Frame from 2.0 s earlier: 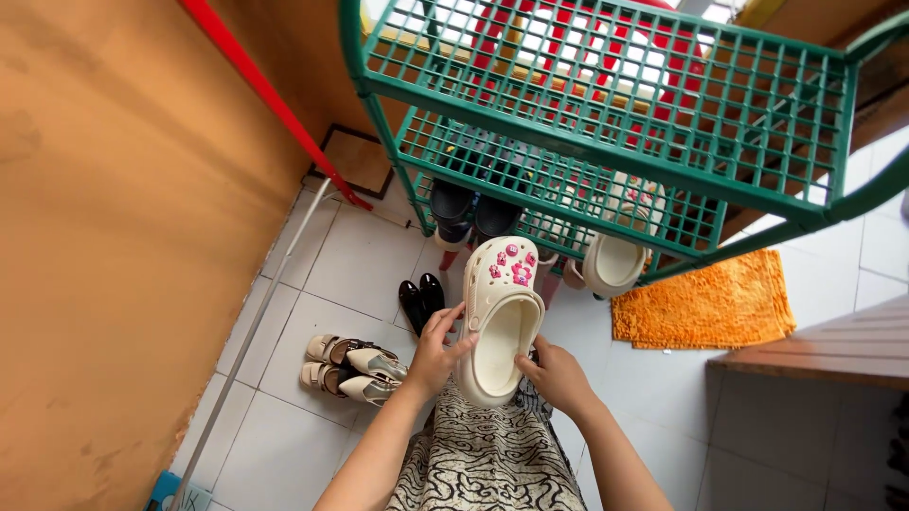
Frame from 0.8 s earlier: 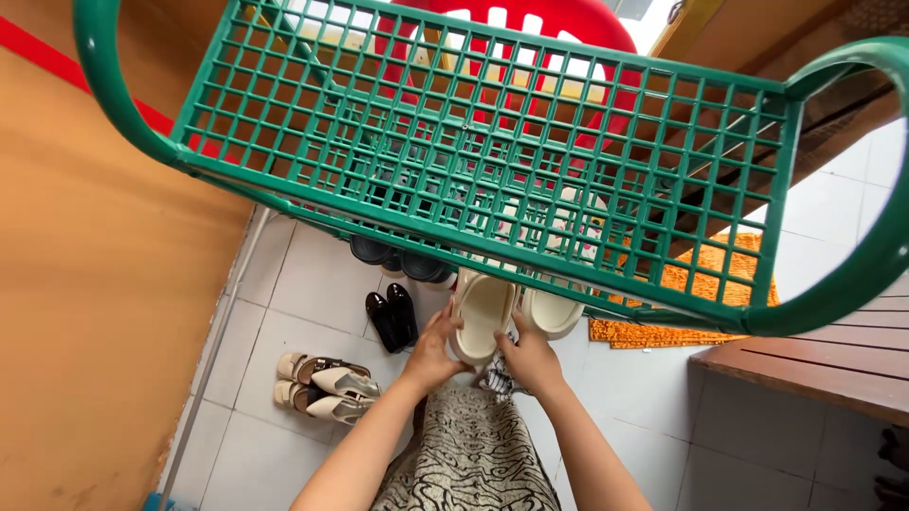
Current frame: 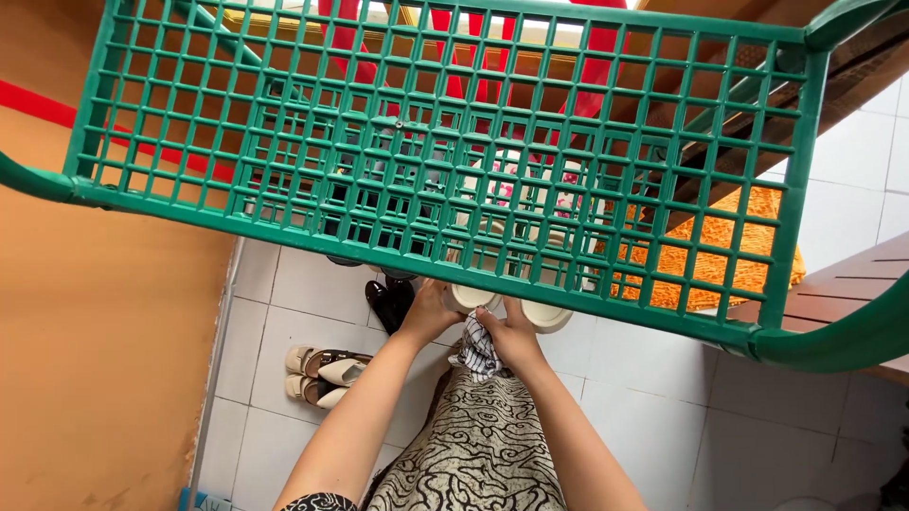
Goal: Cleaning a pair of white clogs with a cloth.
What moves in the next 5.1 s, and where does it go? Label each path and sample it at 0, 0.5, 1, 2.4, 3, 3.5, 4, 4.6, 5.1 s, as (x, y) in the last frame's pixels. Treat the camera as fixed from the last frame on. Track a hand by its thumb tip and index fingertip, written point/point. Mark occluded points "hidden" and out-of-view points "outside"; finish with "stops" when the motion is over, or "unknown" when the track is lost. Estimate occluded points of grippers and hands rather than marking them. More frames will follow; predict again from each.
white clog with pink and rainbow charms: (554, 250) (554, 250) (554, 246) (518, 364) (422, 381) (278, 387) (211, 440) (213, 440) (185, 487)
checkered cloth: (480, 345) (513, 349) (553, 361) (507, 487) outside (376, 510) outside outside outside
left hand: (468, 318)/(460, 278) (473, 314)/(459, 266) (511, 305)/(507, 285) (485, 435)/(476, 392) (407, 469)/(384, 417) (292, 510)/(314, 440) (158, 495)/(175, 427) (183, 490)/(212, 422) outside/(168, 480)
right hand: (469, 307)/(495, 284) (527, 319)/(525, 313) (565, 312)/(572, 317) (501, 452)/(534, 419) (422, 498)/(445, 435) (335, 492)/(352, 420) outside/(295, 450) outside outside

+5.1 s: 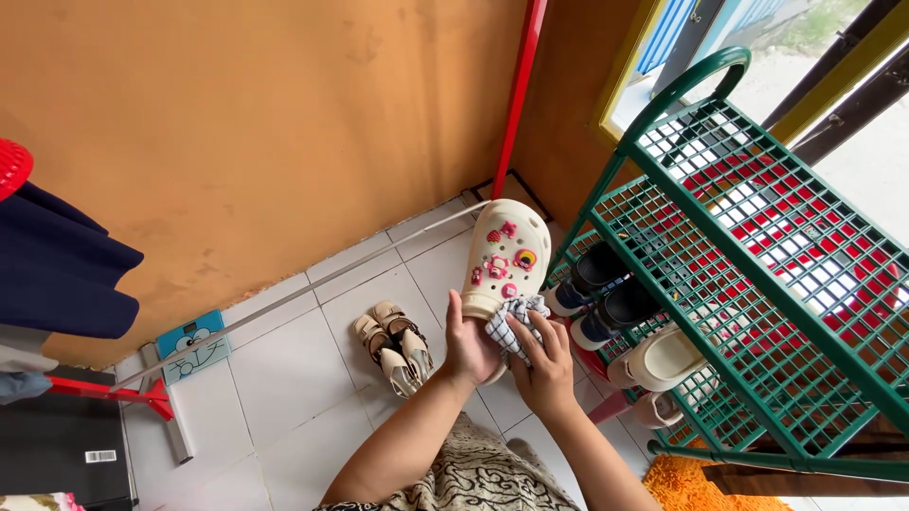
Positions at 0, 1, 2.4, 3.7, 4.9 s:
white clog with pink and rainbow charms: (503, 284) (492, 294) (501, 303) (502, 313) (480, 318)
checkered cloth: (516, 322) (521, 334) (530, 354) (600, 302) (550, 311)
left hand: (443, 281)/(502, 271) (430, 275)/(473, 260) (452, 291)/(488, 273) (499, 320)/(509, 300) (518, 368)/(509, 370)
right hand: (514, 344)/(511, 318) (533, 361)/(506, 331) (539, 377)/(518, 353) (611, 321)/(610, 286) (586, 341)/(530, 325)

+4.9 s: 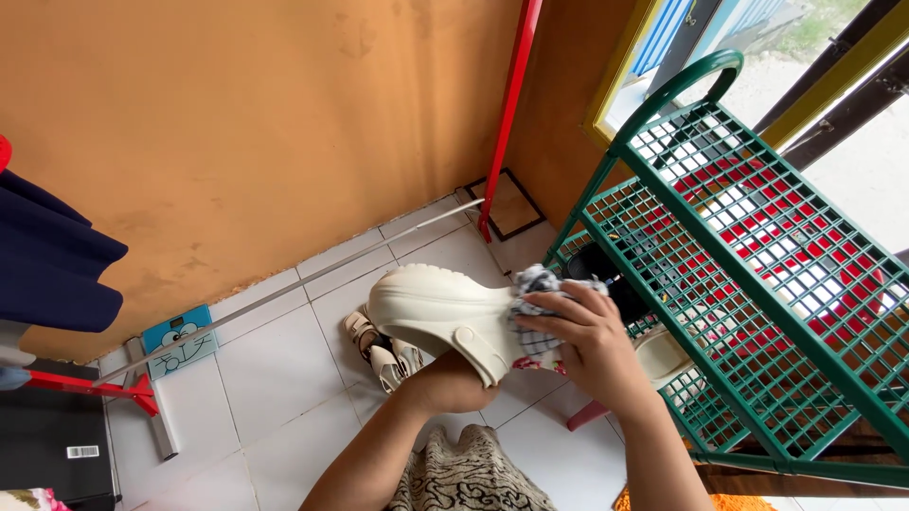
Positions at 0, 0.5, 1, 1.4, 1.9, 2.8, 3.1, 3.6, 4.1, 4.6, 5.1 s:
white clog with pink and rainbow charms: (472, 315) (475, 317) (505, 342) (484, 318) (497, 309) (487, 302) (468, 291) (483, 308) (435, 284) (446, 285) (444, 287)
checkered cloth: (541, 309) (564, 306) (489, 311) (576, 299) (598, 289) (533, 323) (497, 342) (525, 304) (482, 352) (515, 346) (488, 348)
left hand: (508, 365)/(500, 368) (507, 367)/(498, 364) (532, 387)/(520, 390) (517, 364)/(506, 365) (515, 349)/(512, 329) (464, 300)/(469, 284) (435, 279)/(444, 260) (450, 303)/(467, 277) (392, 285)/(400, 259) (403, 294)/(424, 276) (461, 279)/(466, 299)
right hand: (576, 340)/(521, 323) (601, 338)/(554, 324) (523, 333)/(468, 316) (612, 325)/(566, 309) (609, 316)/(603, 274) (537, 342)/(533, 311) (504, 357)/(490, 336) (539, 334)/(525, 295) (488, 382)/(468, 359) (488, 367)/(519, 321) (488, 372)/(485, 324)

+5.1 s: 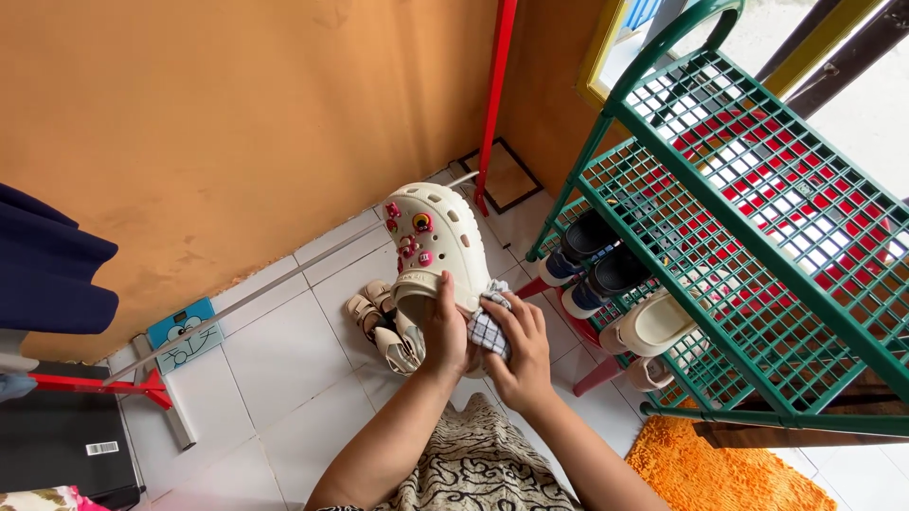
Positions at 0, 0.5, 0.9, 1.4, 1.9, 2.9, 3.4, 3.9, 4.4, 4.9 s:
white clog with pink and rainbow charms: (440, 267) (432, 262) (473, 276) (451, 246) (450, 246) (480, 333) (489, 331) (475, 329) (481, 333) (474, 291)
checkered cloth: (489, 326) (479, 350) (510, 284) (502, 351) (537, 327) (500, 313) (507, 262) (508, 292) (523, 256) (512, 311)
left hand: (456, 259)/(464, 279) (391, 250)/(393, 239) (443, 267)/(465, 248) (407, 240)/(424, 220) (398, 247)/(424, 241) (470, 276)/(464, 309) (466, 273)/(463, 309) (476, 284)/(461, 318) (499, 282)/(483, 311) (496, 279)/(491, 302)
right hand: (490, 350)/(485, 303) (475, 386)/(459, 352) (515, 307)/(500, 268) (512, 382)/(486, 351) (543, 328)/(538, 305) (510, 329)/(491, 299) (505, 284)/(495, 261) (505, 311)/(497, 289) (522, 277)/(514, 256) (468, 368)/(504, 277)

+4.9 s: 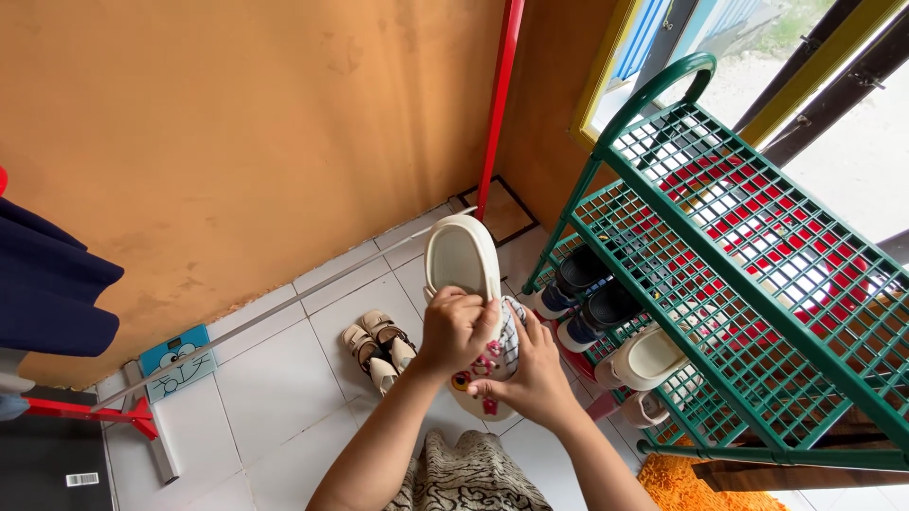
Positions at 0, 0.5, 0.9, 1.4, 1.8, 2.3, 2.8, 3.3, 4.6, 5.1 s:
white clog with pink and rainbow charms: (473, 315) (489, 331) (478, 289) (489, 304) (507, 321) (484, 306) (479, 284) (452, 278) (485, 272) (513, 286)
checkered cloth: (510, 335) (564, 319) (565, 336) (514, 343) (550, 335) (535, 344) (478, 344) (468, 339) (499, 321) (495, 320)
left hand: (495, 303)/(490, 326) (471, 276)/(465, 316) (455, 269)/(471, 274) (460, 285)/(498, 283) (454, 282)/(475, 293) (447, 288)/(488, 302) (447, 290)/(476, 300) (426, 264)/(460, 281) (456, 280)/(494, 276) (500, 278)/(492, 277)
right hand: (466, 391)/(502, 302) (541, 346)/(565, 295) (543, 339)/(580, 323) (493, 346)/(520, 335) (540, 328)/(548, 326) (510, 330)/(532, 323) (472, 364)/(478, 323) (486, 365)/(460, 338) (480, 353)/(502, 307) (513, 318)/(502, 297)

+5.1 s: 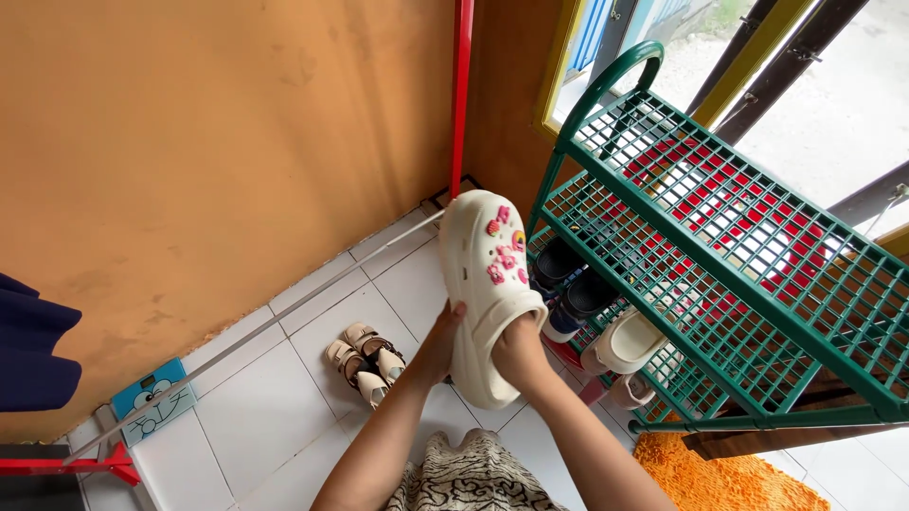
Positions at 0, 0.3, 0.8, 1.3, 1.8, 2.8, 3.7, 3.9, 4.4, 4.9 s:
white clog with pink and rainbow charms: (487, 291) (486, 295) (444, 278) (472, 293) (409, 276) (414, 288) (471, 309) (487, 313) (526, 324) (556, 359)
checkered cloth: (472, 327) (470, 326) (467, 326) (453, 332) (439, 339) (449, 342) (521, 367) (533, 363) (555, 374) (572, 415)
left hand: (473, 285)/(467, 283) (464, 289)/(461, 287) (428, 273)/(450, 277) (449, 290)/(459, 284) (384, 281)/(415, 284) (393, 293)/(421, 292) (440, 303)/(474, 315) (460, 301)/(463, 300) (508, 343)/(496, 303) (527, 394)/(528, 337)
right hand: (490, 323)/(478, 303) (485, 314)/(473, 287) (471, 358)/(456, 327) (477, 313)/(465, 281) (447, 368)/(433, 349) (473, 382)/(450, 355) (489, 365)/(512, 358) (512, 353)/(525, 365) (544, 364)/(547, 372) (563, 404)/(572, 411)

